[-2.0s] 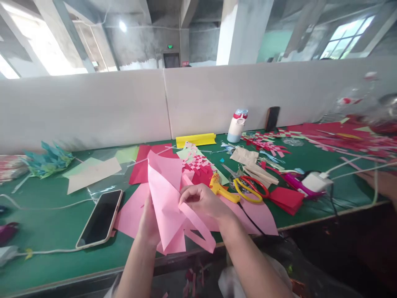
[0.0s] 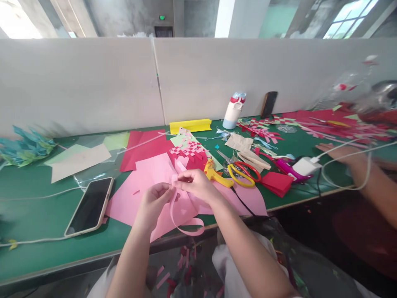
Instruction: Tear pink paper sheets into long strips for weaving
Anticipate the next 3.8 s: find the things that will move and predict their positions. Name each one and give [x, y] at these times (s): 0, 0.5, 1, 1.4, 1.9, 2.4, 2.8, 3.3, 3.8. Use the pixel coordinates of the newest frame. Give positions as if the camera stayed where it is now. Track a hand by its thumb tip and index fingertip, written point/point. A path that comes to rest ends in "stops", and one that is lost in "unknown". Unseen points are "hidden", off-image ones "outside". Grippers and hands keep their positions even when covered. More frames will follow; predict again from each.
long pink paper strip: [181, 229] [182, 185] [194, 179] [189, 178] [169, 182] [171, 175] [180, 168] [182, 168] [183, 169]
left hand: [178, 187]/[176, 190] [180, 197]/[181, 201] [171, 204]/[171, 205] [173, 193]/[169, 186] [164, 185]/[162, 176] [169, 185]/[160, 173] [174, 188]/[163, 175] stops
right hand: [174, 182]/[175, 184] [197, 159]/[197, 162] [223, 148]/[223, 150] [201, 158]/[200, 159] [165, 193]/[160, 186] [170, 176]/[172, 187] [170, 178]/[177, 184] stops

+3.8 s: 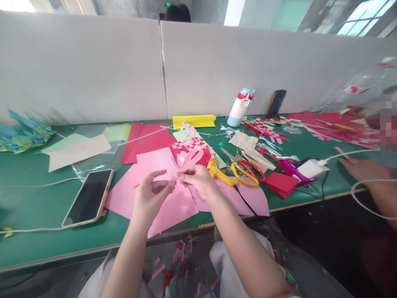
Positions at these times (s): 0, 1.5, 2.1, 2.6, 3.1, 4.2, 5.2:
long pink paper strip: [187, 164] [185, 165] [183, 171] [181, 172] [176, 183] [176, 181] [178, 223]
left hand: [176, 183]/[166, 172] [176, 184]/[167, 174] [170, 187]/[163, 176] [169, 188]/[162, 179] [176, 200]/[173, 194] [174, 192]/[173, 205] [172, 188]/[170, 190]
right hand: [174, 175]/[177, 177] [174, 176]/[177, 177] [187, 163]/[190, 170] [185, 165]/[188, 171] [178, 172]/[180, 175] [181, 170]/[182, 171] [172, 190]/[172, 190]

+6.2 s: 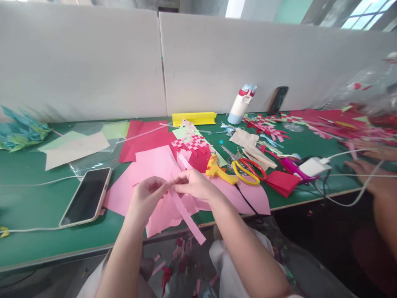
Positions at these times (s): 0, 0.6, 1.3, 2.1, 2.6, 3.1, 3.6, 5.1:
pink paper sheet: [159, 174] [159, 174] [159, 174] [159, 174] [159, 174] [159, 174] [159, 174] [175, 173]
long pink paper strip: [186, 215] [169, 185] [164, 180] [173, 181] [176, 196] [176, 196] [175, 195] hidden
short pink paper strip: [185, 161] [185, 161] [185, 161] [185, 161] [185, 161] [185, 161] [209, 140] [193, 159]
left hand: [172, 182]/[169, 187] [146, 171]/[143, 175] [140, 172]/[138, 177] [152, 181]/[147, 189] [157, 191]/[152, 196] [155, 190]/[152, 199] [149, 186]/[148, 192] [171, 185]/[174, 177]
right hand: [168, 190]/[166, 187] [172, 188]/[172, 186] [177, 186]/[177, 183] [195, 180]/[194, 177] [199, 167]/[197, 170] [192, 167]/[190, 169] [212, 148]/[212, 151] [182, 184]/[181, 184]

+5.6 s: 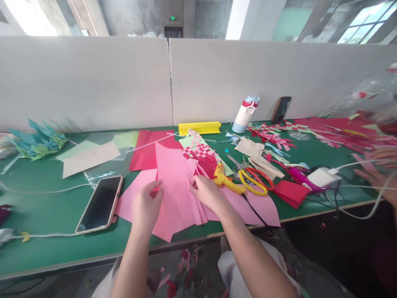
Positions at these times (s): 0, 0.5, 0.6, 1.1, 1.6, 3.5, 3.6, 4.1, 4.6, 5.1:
pink paper sheet: [174, 189] [147, 192] [151, 194] [198, 180] [214, 177] [200, 171] [192, 171] [140, 183] [146, 165] [146, 165]
long red paper sheet: [153, 154] [153, 154] [153, 154] [153, 154] [153, 154] [114, 164] [102, 163] [78, 159] [111, 155] [159, 182]
left hand: [161, 188]/[161, 182] [131, 190]/[126, 183] [133, 191]/[129, 183] [155, 185]/[157, 183] [165, 191]/[162, 191] [104, 179]/[100, 180] [97, 181]/[92, 182] [73, 188]/[65, 190] [98, 187]/[91, 184] [126, 197]/[127, 187]
right hand: [192, 186]/[193, 188] [198, 179]/[197, 177] [194, 176]/[194, 178] [209, 169]/[206, 171] [222, 168]/[220, 166] [212, 161]/[209, 160] [204, 160]/[200, 159] [155, 165]/[156, 166] [170, 163]/[170, 164] [201, 161]/[204, 166]

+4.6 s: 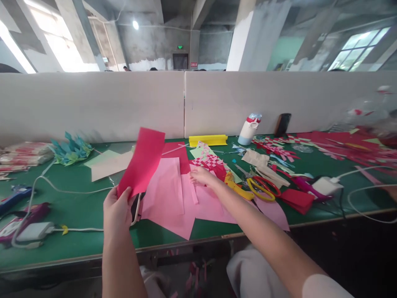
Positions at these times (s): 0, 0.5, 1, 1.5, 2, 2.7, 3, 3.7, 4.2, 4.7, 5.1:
long red paper sheet: [143, 161] [184, 183] [197, 185] [197, 186] [198, 187] [205, 181] [199, 181] [190, 212] stops
left hand: [133, 186]/[128, 184] [157, 194]/[154, 188] [165, 195]/[164, 190] [167, 195]/[165, 190] [167, 195]/[165, 188] [189, 208]/[190, 203] [194, 218]/[196, 218] [188, 227]/[188, 217] [189, 235]/[188, 230] [189, 233]/[189, 230] [189, 231]/[189, 232]
right hand: [187, 170]/[186, 171] [215, 167]/[218, 173] [229, 176]/[230, 180] [230, 177]/[231, 181] [228, 185]/[228, 183] [219, 164]/[220, 168] [198, 157]/[197, 159] [174, 194]/[171, 194] [210, 219]/[205, 213] [207, 231]/[204, 222] [207, 228]/[204, 222]

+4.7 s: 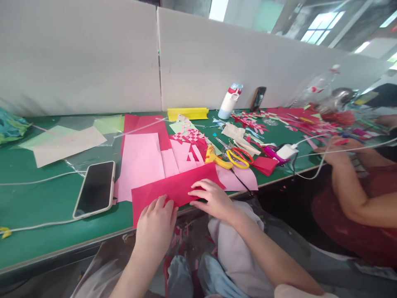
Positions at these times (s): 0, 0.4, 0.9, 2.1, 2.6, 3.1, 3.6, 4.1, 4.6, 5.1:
left hand: [174, 207]/[173, 205] [173, 206]/[173, 206] [173, 207]/[173, 206] [173, 206]/[173, 205] [168, 220]/[172, 202] [169, 219]/[171, 204] [177, 225]/[167, 207] [177, 226]/[165, 206] [166, 229]/[152, 211] [165, 231]/[152, 211]
right hand: [191, 203]/[188, 195] [191, 200]/[187, 194] [193, 199]/[188, 192] [206, 180]/[206, 170] [208, 189]/[204, 184] [178, 206]/[177, 205] [176, 201]/[177, 204] [164, 205]/[173, 207] stops

